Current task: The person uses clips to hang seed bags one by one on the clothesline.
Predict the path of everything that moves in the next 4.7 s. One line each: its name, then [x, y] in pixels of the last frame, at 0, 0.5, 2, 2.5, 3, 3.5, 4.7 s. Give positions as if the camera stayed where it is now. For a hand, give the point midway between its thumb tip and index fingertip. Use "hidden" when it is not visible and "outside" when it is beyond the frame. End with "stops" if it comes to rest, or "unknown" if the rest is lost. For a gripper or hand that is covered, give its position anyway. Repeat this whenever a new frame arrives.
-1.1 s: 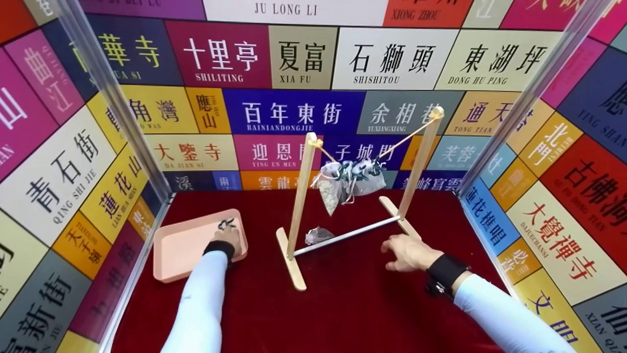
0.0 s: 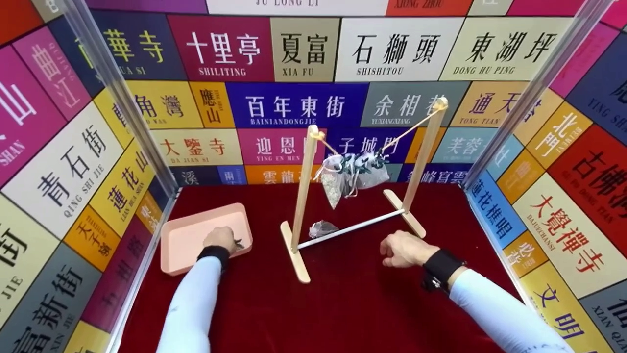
dark green clip: [238, 243] [286, 234] [370, 253] [395, 217] [416, 186] [422, 170] [407, 144]
small mesh seed bag: [322, 229] [322, 229] hidden hidden [403, 245] [407, 180] [390, 171]
left hand: [241, 237] [292, 239] [332, 225] [346, 224] [408, 219] [412, 158] [397, 149]
right hand: [389, 255] [378, 254] [388, 250] [415, 220] [436, 192] [444, 174] [430, 142]

